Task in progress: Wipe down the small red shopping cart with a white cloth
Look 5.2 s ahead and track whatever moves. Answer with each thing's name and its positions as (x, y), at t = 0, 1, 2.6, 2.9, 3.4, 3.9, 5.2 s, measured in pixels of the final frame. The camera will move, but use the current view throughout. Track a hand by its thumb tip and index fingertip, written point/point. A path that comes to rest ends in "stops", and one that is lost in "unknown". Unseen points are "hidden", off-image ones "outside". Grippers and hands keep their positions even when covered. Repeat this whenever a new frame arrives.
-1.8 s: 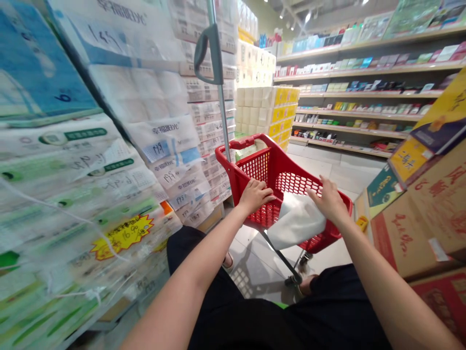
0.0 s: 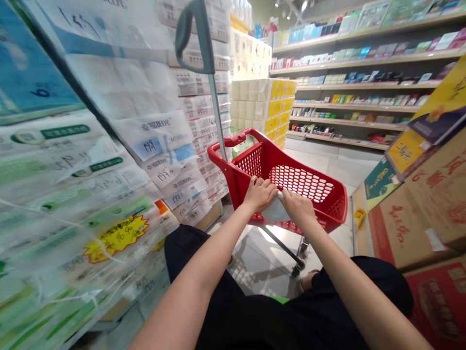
white cloth: (277, 209) (304, 225) hidden (300, 225) (297, 227) (309, 235) (338, 216)
left hand: (277, 191)/(275, 190) (276, 211)/(277, 192) (273, 208)/(275, 193) (272, 208)/(273, 192) (267, 204)/(268, 193) (270, 203)/(268, 192) (266, 203)/(266, 197)
right hand: (282, 198)/(287, 200) (299, 215)/(308, 211) unknown

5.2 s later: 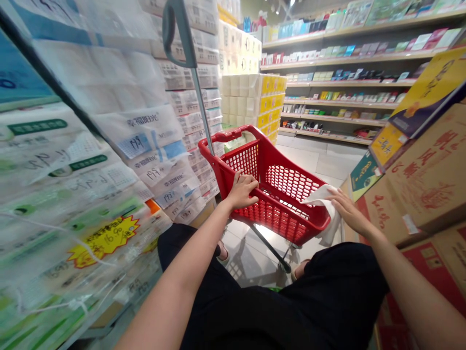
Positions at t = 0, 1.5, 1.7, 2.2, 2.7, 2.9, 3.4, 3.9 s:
white cloth: (326, 206) (289, 213) (291, 216) (278, 213) (298, 224) (294, 222) (284, 213) (276, 204)
left hand: (259, 197)/(258, 191) (273, 191)/(262, 184) (269, 187)/(262, 186) (267, 186)/(267, 182) (266, 186)/(268, 181) (266, 186)/(269, 179) (266, 185)/(272, 176) (286, 206)/(293, 200)
right hand: (333, 202)/(323, 201) (278, 196)/(280, 199) (284, 197)/(283, 201) (269, 186)/(271, 196) (293, 200)/(292, 208) (283, 195)/(283, 205) (308, 184)/(297, 178) (304, 195)/(299, 191)

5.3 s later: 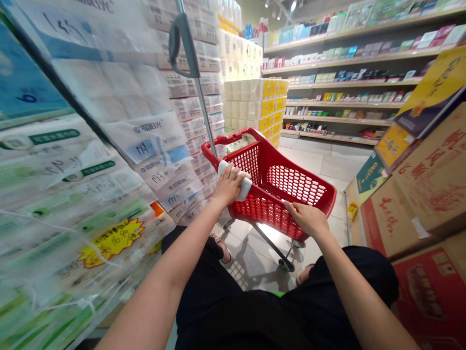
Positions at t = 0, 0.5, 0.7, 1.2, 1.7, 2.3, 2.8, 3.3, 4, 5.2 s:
white cloth: (236, 181) (245, 190) (255, 197) (264, 203) (257, 198) (284, 217) (264, 201) (226, 174) (267, 204) (283, 210)
left hand: (240, 187)/(247, 177) (261, 196)/(265, 193) (272, 205)/(274, 199) (289, 211)/(280, 204) (274, 200)/(273, 196) (309, 220)/(306, 216) (281, 204)/(279, 200) (235, 176)/(236, 169) (284, 212)/(289, 196) (262, 189)/(266, 188)
right hand: (286, 203)/(292, 214) (282, 208)/(290, 212) (283, 208)/(291, 213) (287, 204)/(291, 212) (290, 202)/(290, 208) (312, 195)/(300, 184) (290, 202)/(291, 192) (287, 203)/(292, 212) (289, 203)/(290, 204) (299, 209)/(299, 197)

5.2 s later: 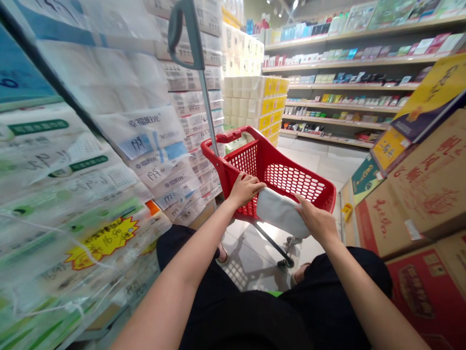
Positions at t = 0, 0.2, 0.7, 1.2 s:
white cloth: (282, 211) (293, 211) (278, 201) (294, 210)
left hand: (263, 189)/(267, 188) (260, 185)/(263, 183) (269, 186)/(269, 179) (273, 195)/(280, 188)
right hand: (299, 210)/(299, 198) (312, 212)/(312, 210) (281, 195)/(286, 193) (310, 206)/(313, 205)

